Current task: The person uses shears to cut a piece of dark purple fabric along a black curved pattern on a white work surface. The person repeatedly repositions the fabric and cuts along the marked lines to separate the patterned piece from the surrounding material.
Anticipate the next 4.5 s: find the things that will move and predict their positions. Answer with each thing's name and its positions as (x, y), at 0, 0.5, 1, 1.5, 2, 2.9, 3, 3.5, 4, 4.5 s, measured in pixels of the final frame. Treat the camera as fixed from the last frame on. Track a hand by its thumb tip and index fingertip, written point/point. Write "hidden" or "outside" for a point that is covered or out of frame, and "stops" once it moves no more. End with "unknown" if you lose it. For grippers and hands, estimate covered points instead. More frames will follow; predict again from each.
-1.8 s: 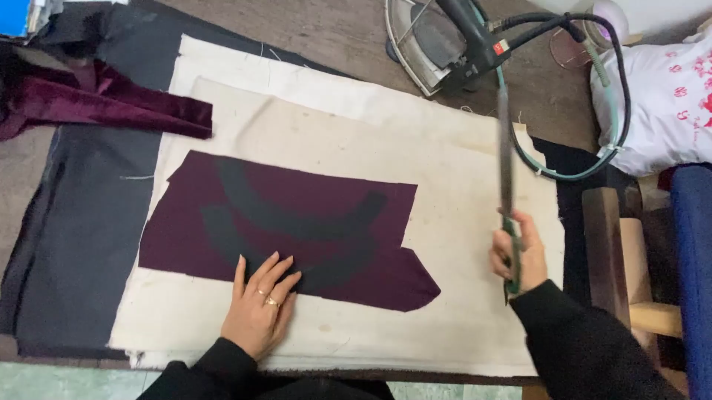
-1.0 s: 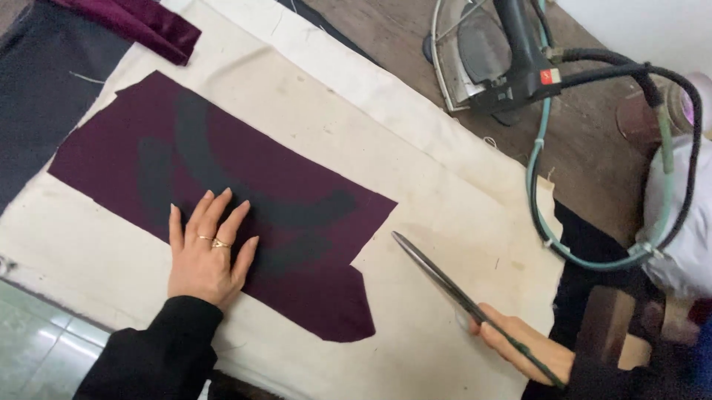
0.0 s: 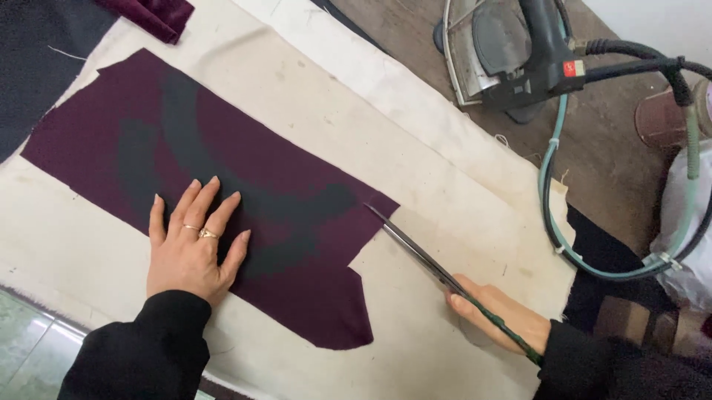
green-handled tailor's shears: (447, 279) (446, 275) (447, 275) (433, 262) (434, 264) (430, 265) (427, 264) (427, 265) (423, 260) (439, 255)
right hand: (452, 298)/(459, 311) (452, 296)/(463, 309) (456, 293)/(452, 310) (432, 277)/(436, 297) (431, 279)/(452, 298) (426, 274)/(408, 287) (422, 273)/(422, 296) (422, 276)/(442, 298) (417, 270)/(433, 294) (441, 274)/(449, 285)

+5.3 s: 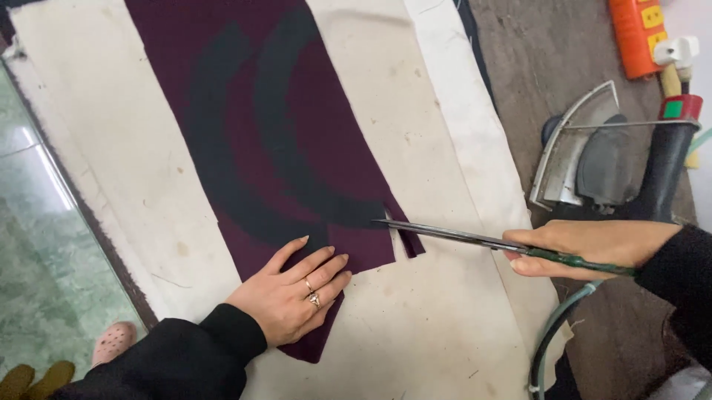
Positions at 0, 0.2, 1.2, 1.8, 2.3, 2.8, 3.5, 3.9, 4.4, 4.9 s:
green-handled tailor's shears: (495, 243) (500, 243) (503, 226) (505, 230) (498, 241) (496, 250) (469, 249) (466, 254) (464, 257) (449, 269)
right hand: (509, 270)/(530, 276) (513, 270)/(529, 275) (521, 250)/(540, 255) (515, 255)/(546, 258) (502, 268)/(538, 271) (505, 273)/(530, 275) (477, 275)/(499, 278) (472, 278)/(497, 279) (467, 281)/(492, 283) (448, 292)/(469, 296)

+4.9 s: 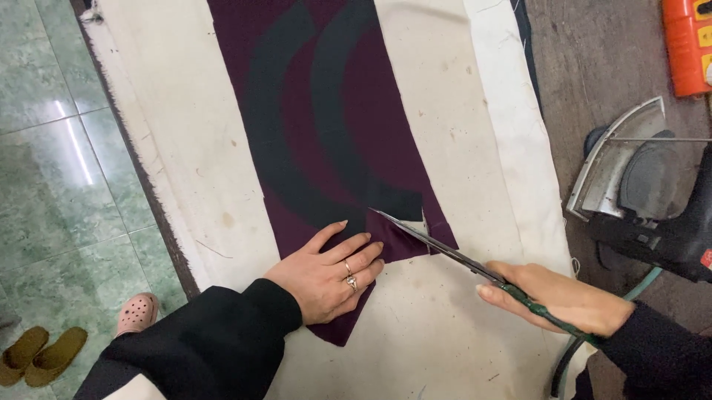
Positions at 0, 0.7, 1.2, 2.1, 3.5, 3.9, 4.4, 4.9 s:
green-handled tailor's shears: (481, 270) (472, 279) (450, 274) (434, 277) (392, 277) (377, 261) (367, 261) (355, 250)
left hand: (371, 289)/(383, 263) (367, 289)/(380, 262) (365, 292)/(376, 265) (364, 293)/(370, 270) (243, 68)/(268, 37) stops
right hand: (479, 292)/(498, 299) (475, 309)/(485, 311) (447, 299)/(470, 308) (424, 292)/(449, 312) (382, 296)/(402, 323) (364, 276)/(377, 304) (353, 275)/(370, 306) (336, 258)/(366, 292)

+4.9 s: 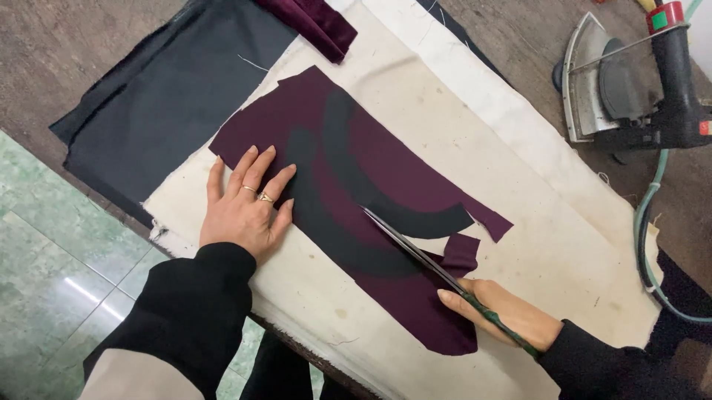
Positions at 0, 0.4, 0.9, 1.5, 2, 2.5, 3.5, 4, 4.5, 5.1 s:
green-handled tailor's shears: (447, 278) (430, 277) (423, 279) (402, 267) (387, 261) (378, 262) (355, 247) (339, 231) (327, 214) (312, 199)
left hand: (290, 200)/(292, 167) (287, 200)/(289, 166) (290, 198)/(292, 164) (286, 197)/(287, 163) (288, 195)/(287, 161) (261, 157)/(274, 133) (319, 83)/(297, 81) (288, 82)/(310, 81) (285, 88)/(311, 79) (284, 85)/(310, 76)
right hand: (439, 293)/(476, 304) (421, 290)/(448, 310) (413, 290)/(449, 308) (392, 281)/(423, 302) (376, 272)/(406, 296) (366, 278)/(385, 302) (342, 260)/(343, 283) (324, 242)/(330, 268) (311, 219)/(315, 253) (298, 201)/(297, 235)

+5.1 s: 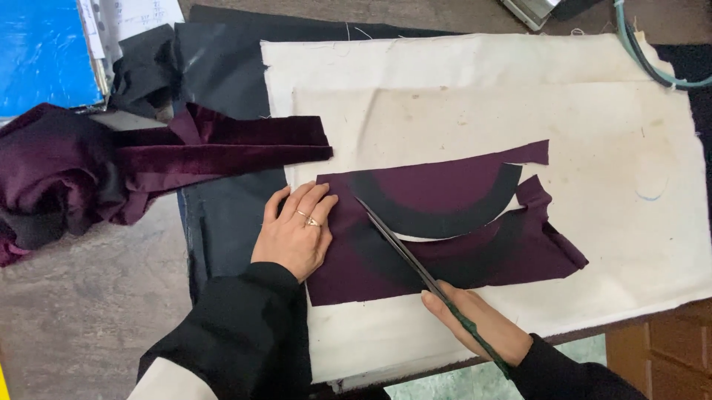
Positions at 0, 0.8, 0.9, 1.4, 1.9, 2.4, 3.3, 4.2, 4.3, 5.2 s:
green-handled tailor's shears: (429, 282) (411, 279) (410, 280) (404, 272) (578, 218) (585, 204) (569, 136) stops
purple fabric piece with black curved band: (432, 220) (432, 220) (432, 220) (432, 220) (432, 220) (432, 220) (432, 220) (432, 220) (432, 220) (495, 205)
purple fabric offcut with black arc: hidden hidden hidden hidden (433, 269) (448, 270) (298, 178) (161, 55) stops
left hand: (325, 221)/(336, 196) (325, 222)/(335, 198) (324, 222)/(334, 197) (326, 220)/(335, 199) (323, 218)/(303, 197) (341, 274)/(317, 270) (17, 255)/(22, 279) (72, 190)/(64, 180) (243, 227)/(243, 229) (425, 193)/(406, 187)
right hand: (422, 292)/(443, 314) (398, 286)/(422, 312) (399, 285)/(421, 312) (391, 276)/(420, 304) (572, 240)/(599, 236) (605, 237)/(626, 204) (479, 102)/(476, 71) (543, 113)/(535, 116) (574, 138)/(565, 142) (565, 219)/(571, 208)

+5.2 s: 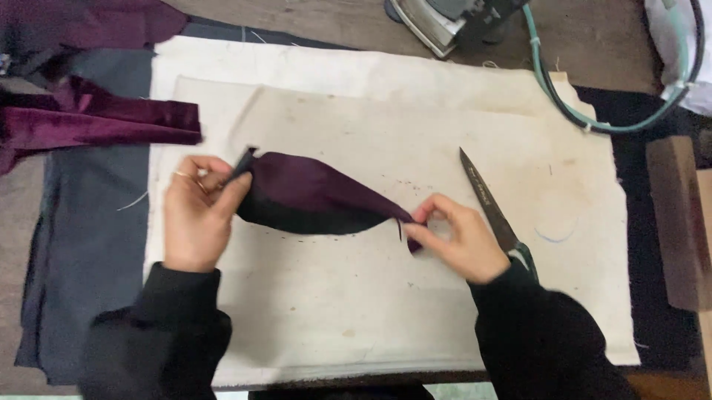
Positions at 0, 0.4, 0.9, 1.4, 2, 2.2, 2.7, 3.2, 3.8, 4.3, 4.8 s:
green-handled tailor's shears: (503, 231) (503, 231) (507, 238) (507, 241) (515, 254) (502, 295) (517, 298) (498, 270) stops
purple fabric piece with black curved band: (314, 198) (349, 215) (356, 213) stops
left hand: (250, 176)/(227, 166) (320, 133)/(330, 116) (320, 155)/(305, 120) (367, 184)/(345, 134) (376, 301)/(385, 279) (368, 308)/(386, 287) (374, 316)/(389, 289) stops
right hand: (409, 230)/(418, 220) (419, 286)/(427, 278) (501, 275)/(518, 249) (517, 287)/(523, 242) (517, 292)/(524, 268) (513, 318)/(524, 319) (537, 315)/(545, 328) (518, 285)/(529, 294) (514, 281)/(529, 283) stops

